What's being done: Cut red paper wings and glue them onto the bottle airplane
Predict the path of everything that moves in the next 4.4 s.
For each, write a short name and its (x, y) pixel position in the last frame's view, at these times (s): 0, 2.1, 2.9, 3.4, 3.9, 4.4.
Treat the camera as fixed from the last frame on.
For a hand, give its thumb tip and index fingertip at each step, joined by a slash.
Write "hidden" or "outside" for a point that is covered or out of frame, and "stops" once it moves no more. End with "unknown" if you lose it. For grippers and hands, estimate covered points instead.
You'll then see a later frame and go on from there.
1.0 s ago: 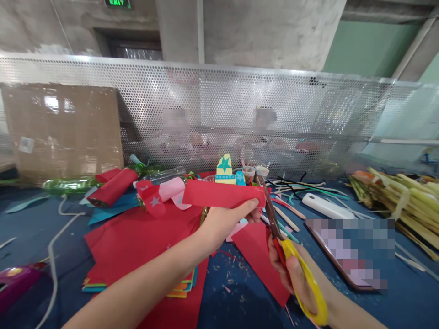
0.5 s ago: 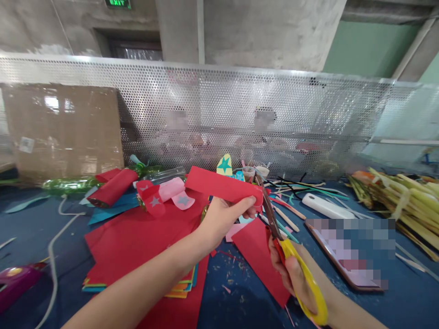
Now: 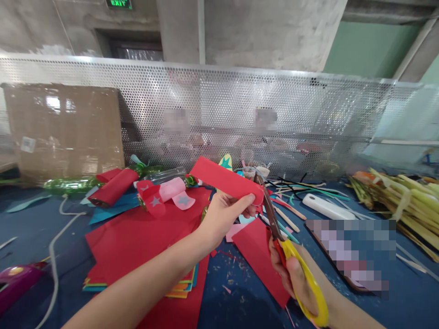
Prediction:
red paper strip: (226, 180) (228, 168) (233, 174) (237, 180) (241, 204) (254, 213)
scissors with yellow and red handles: (285, 249) (278, 247) (278, 247) (284, 235) (297, 220) (310, 206)
left hand: (255, 196)/(255, 208) (248, 187)/(249, 193) (253, 196)/(253, 203) (258, 199)/(260, 204) (269, 217)/(268, 215) (254, 205)/(256, 200)
right hand: (284, 256)/(270, 263) (277, 261)/(274, 268) (275, 260)/(264, 264) (281, 235)/(272, 251) unknown

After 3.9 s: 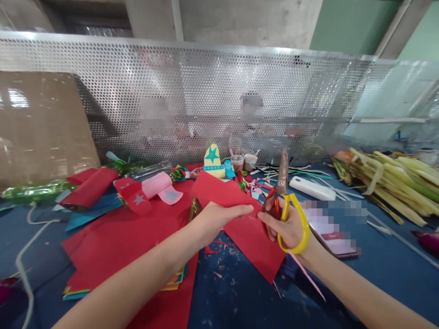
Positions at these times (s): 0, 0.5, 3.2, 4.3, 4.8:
red paper strip: (225, 195) (243, 201) (246, 217) (242, 211) (231, 239)
scissors with yellow and red handles: (280, 205) (294, 189) hidden (270, 203) (267, 207)
left hand: (253, 205)/(252, 203) (238, 194)/(240, 189) (243, 190)/(243, 193) (238, 196)/(237, 184) (250, 212)/(247, 200)

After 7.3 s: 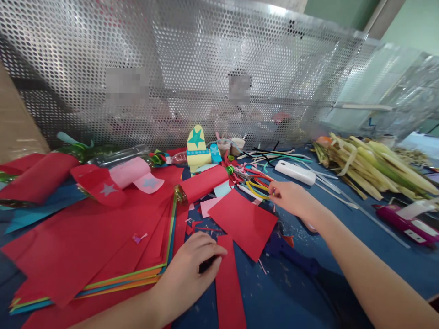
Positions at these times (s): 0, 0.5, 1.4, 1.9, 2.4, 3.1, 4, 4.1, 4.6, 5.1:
red paper strip: (229, 285) (229, 285) (229, 285) (243, 311) (244, 317) (250, 319) stops
light teal pen: hidden hidden (276, 193) (241, 235) (254, 259) (258, 278) (263, 271) (265, 271) (269, 271) (257, 278)
left hand: (217, 253)/(228, 257) (218, 253)/(228, 258) (220, 258)/(228, 260) outside/(242, 298) outside/(246, 322) outside/(248, 321) outside/(247, 320) outside/(246, 319) outside/(246, 318) outside/(247, 320)
right hand: (266, 194)/(268, 194) (265, 198)/(266, 192) (275, 169)/(276, 182) (238, 223)/(249, 223) (241, 256)/(251, 255) (231, 274)/(246, 279) (240, 260)/(253, 268) (242, 260)/(255, 268) (242, 261)/(255, 269) (232, 271)/(243, 276)

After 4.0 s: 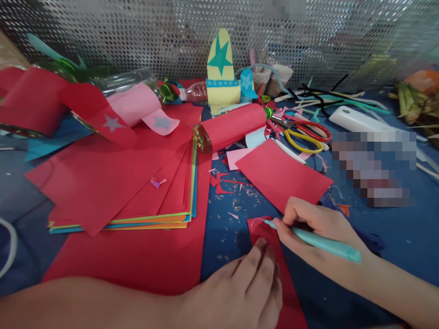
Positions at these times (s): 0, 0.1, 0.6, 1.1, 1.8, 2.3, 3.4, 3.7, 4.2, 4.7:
red paper strip: (282, 277) (282, 277) (282, 277) (282, 277) (282, 277) (282, 277) (282, 277) (282, 277) (282, 277) (262, 257)
light teal pen: (313, 240) (314, 241) (328, 246) (303, 246) (307, 250) (327, 237) (324, 233) (319, 232) (357, 209) (323, 159)
left hand: (272, 299)/(278, 275) (272, 299)/(278, 275) (273, 298)/(278, 274) (273, 302)/(279, 275) (275, 300)/(279, 276) (272, 300)/(276, 279) (272, 301)/(277, 276) (273, 300)/(278, 275) (276, 305)/(278, 275) (276, 287)/(270, 250)
right hand: (275, 221)/(297, 234) (278, 222)/(299, 234) (282, 224)/(306, 239) (266, 232)/(283, 241) (271, 235)/(290, 248) (285, 221)/(310, 235) (287, 219)/(310, 232) (283, 219)/(304, 231) (308, 185)/(323, 201) (315, 157)/(305, 147)

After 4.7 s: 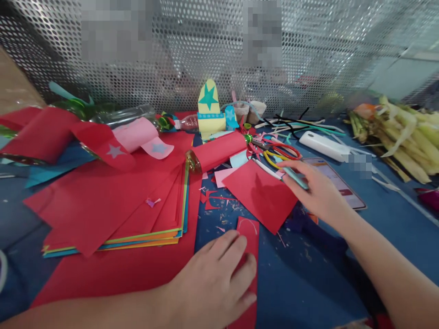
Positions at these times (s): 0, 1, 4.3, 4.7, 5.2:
red paper strip: (248, 267) (231, 256) (239, 203) (235, 201) (226, 194)
scissors with yellow and red handles: (274, 151) (274, 151) (280, 198) stops
left hand: (259, 293)/(254, 260) (242, 240)/(237, 216) (249, 159)/(246, 181) (247, 158)/(245, 178) (241, 154)/(245, 171)
right hand: (284, 175)/(278, 167) (289, 164)/(286, 160) (280, 210)/(257, 212) (284, 215)/(273, 217) (283, 211)/(275, 214)

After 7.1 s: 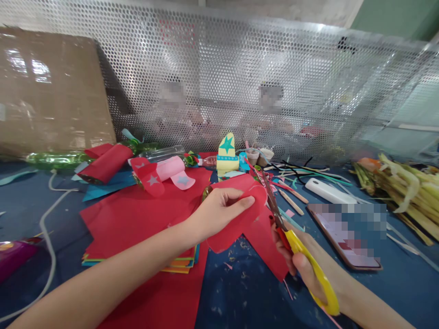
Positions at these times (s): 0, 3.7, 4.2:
red paper strip: (237, 221) (234, 203) (231, 194)
left hand: (255, 200)/(248, 219) (253, 203)/(236, 218) (254, 204)/(261, 213)
right hand: (293, 256)/(270, 246) (291, 241)/(286, 258) unknown

